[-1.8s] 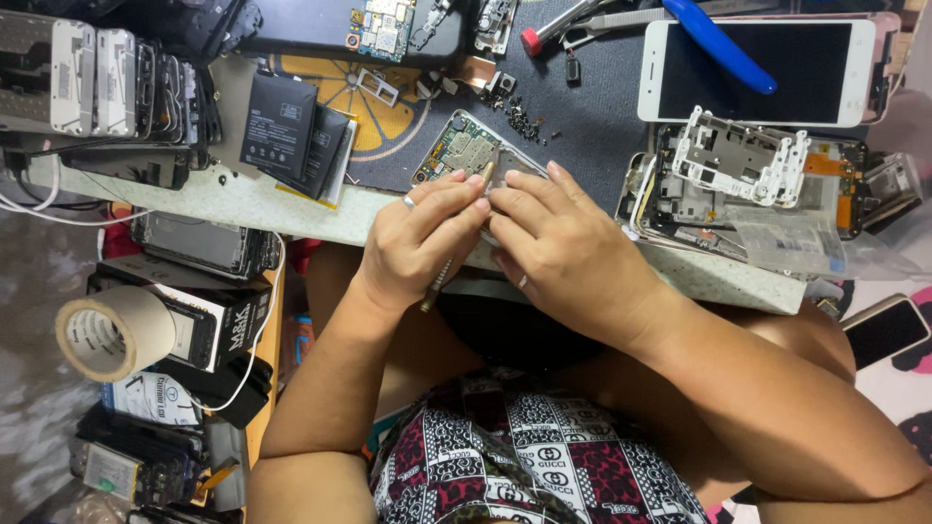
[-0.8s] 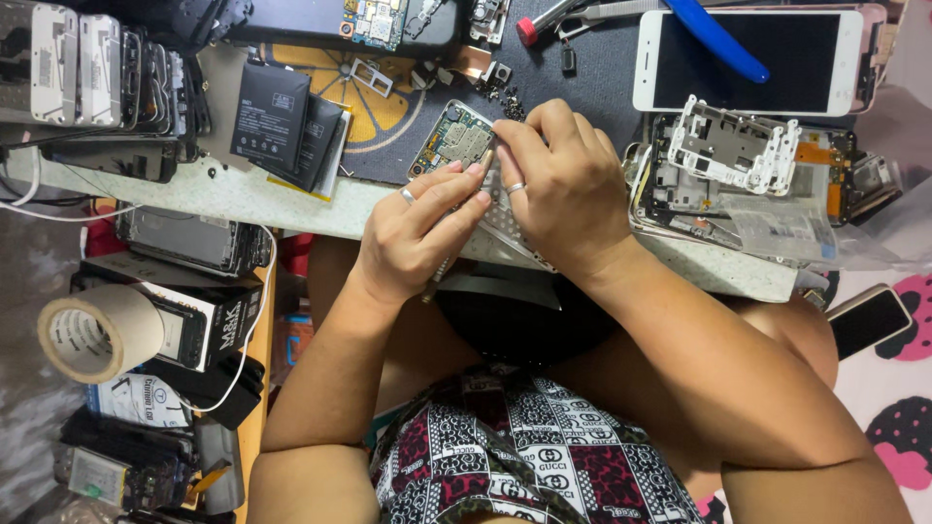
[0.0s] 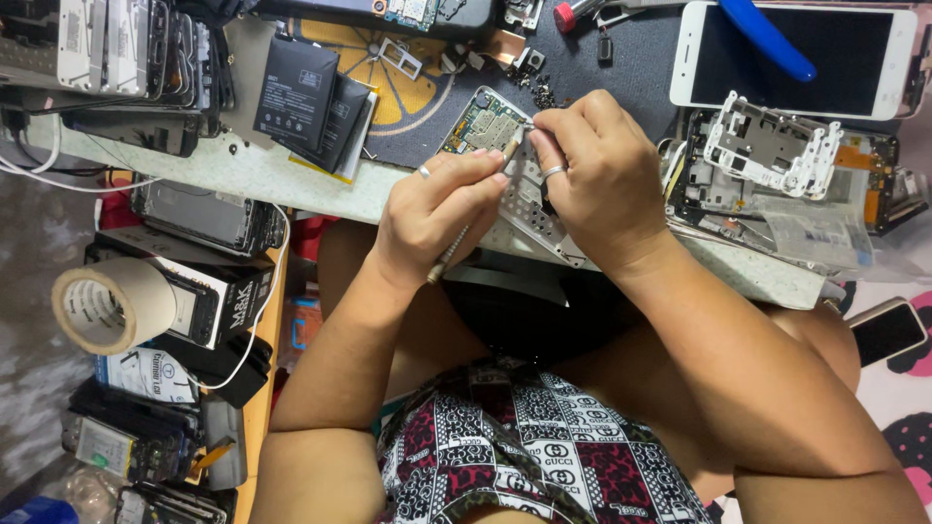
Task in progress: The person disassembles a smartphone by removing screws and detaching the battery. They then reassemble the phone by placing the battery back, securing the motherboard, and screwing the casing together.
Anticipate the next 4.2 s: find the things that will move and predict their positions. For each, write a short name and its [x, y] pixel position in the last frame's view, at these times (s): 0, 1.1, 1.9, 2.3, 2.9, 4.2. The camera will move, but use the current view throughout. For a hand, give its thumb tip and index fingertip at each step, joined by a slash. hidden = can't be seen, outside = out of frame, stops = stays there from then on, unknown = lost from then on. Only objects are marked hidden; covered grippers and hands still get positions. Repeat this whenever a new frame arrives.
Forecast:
opened white smartphone with exposed motherboard: [521, 178] [515, 176] [508, 179] [501, 186] [511, 190] [514, 162]
metal craft knife with brass tip: [475, 211] [474, 206] [433, 183] [410, 171] [392, 178] [420, 130]
left hand: [496, 189]/[501, 177] [497, 190]/[505, 176] [475, 148]/[464, 136] [465, 152]/[446, 130] [450, 154]/[430, 141] [480, 127]/[451, 97]
right hand: [521, 119]/[529, 109] [520, 122]/[529, 112] [517, 221]/[510, 200] [469, 285]/[471, 194] [467, 292]/[471, 191] [509, 266]/[506, 244]

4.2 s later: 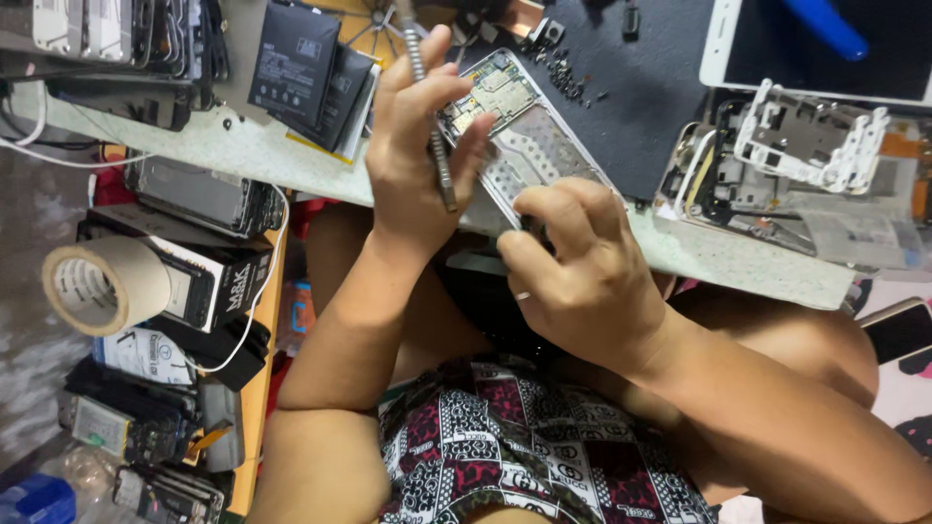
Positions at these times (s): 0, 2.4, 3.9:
opened white smartphone with exposed motherboard: [527, 146] [519, 127] [513, 136]
metal craft knife with brass tip: [428, 109] hidden outside
right hand: [518, 257]/[516, 234] [571, 182]/[528, 136] [544, 216]/[507, 165]

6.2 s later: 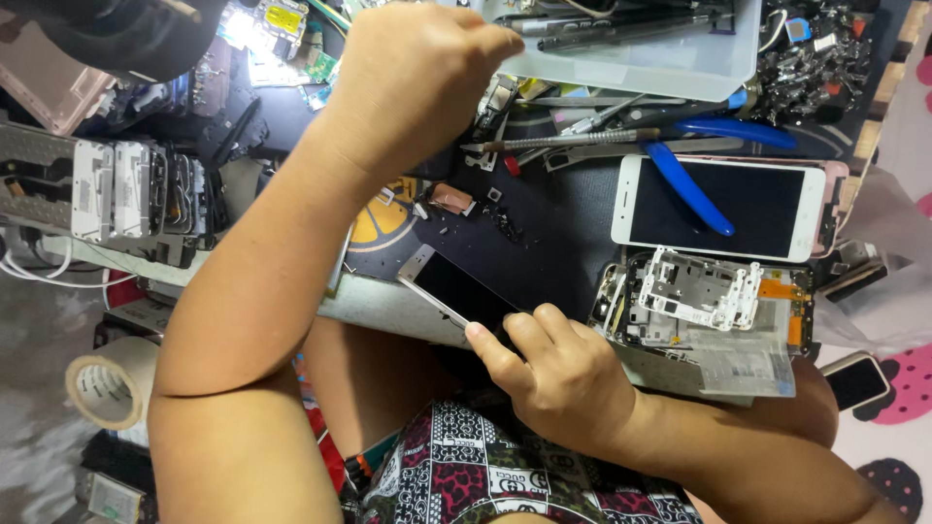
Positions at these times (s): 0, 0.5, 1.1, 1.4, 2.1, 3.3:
opened white smartphone with exposed motherboard: [469, 297] [470, 296] [468, 300] [467, 304] [448, 317] [443, 321]
black phone battery with white print: [272, 216] [272, 216] [272, 216] [272, 216] [272, 216] [301, 225]
left hand: [484, 58]/[500, 55] [565, 75]/[568, 26] [538, 58]/[559, 31] [367, 76]/[364, 64] [418, 309]/[401, 287] [337, 255]/[322, 242]
right hand: [501, 354]/[471, 325] [502, 349]/[470, 324] [500, 352]/[470, 326] [503, 361]/[471, 330] [507, 363]/[437, 337] [493, 373]/[425, 348]

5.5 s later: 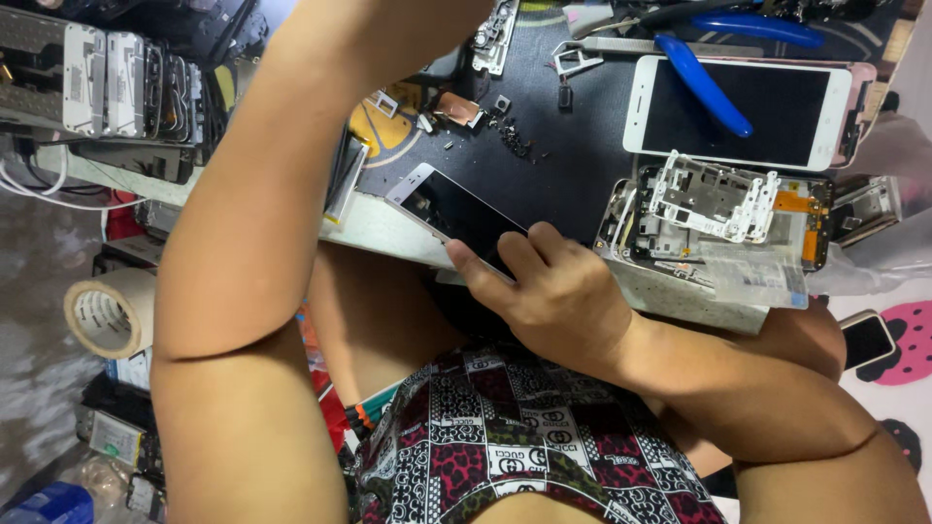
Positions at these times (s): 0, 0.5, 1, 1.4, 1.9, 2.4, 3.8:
opened white smartphone with exposed motherboard: [463, 221] [463, 220] [465, 209] [493, 178] [456, 194] [469, 194] [468, 191]
red-capped precision screwdriver: hidden [351, 122] [349, 193] [361, 200] [371, 200] [385, 200] [378, 202]
right hand: [489, 281]/[450, 242] [500, 275]/[450, 238] [518, 256]/[467, 216] [530, 217]/[547, 158] [530, 273]/[528, 212] [849, 334]/[868, 335] [459, 215]/[454, 160]

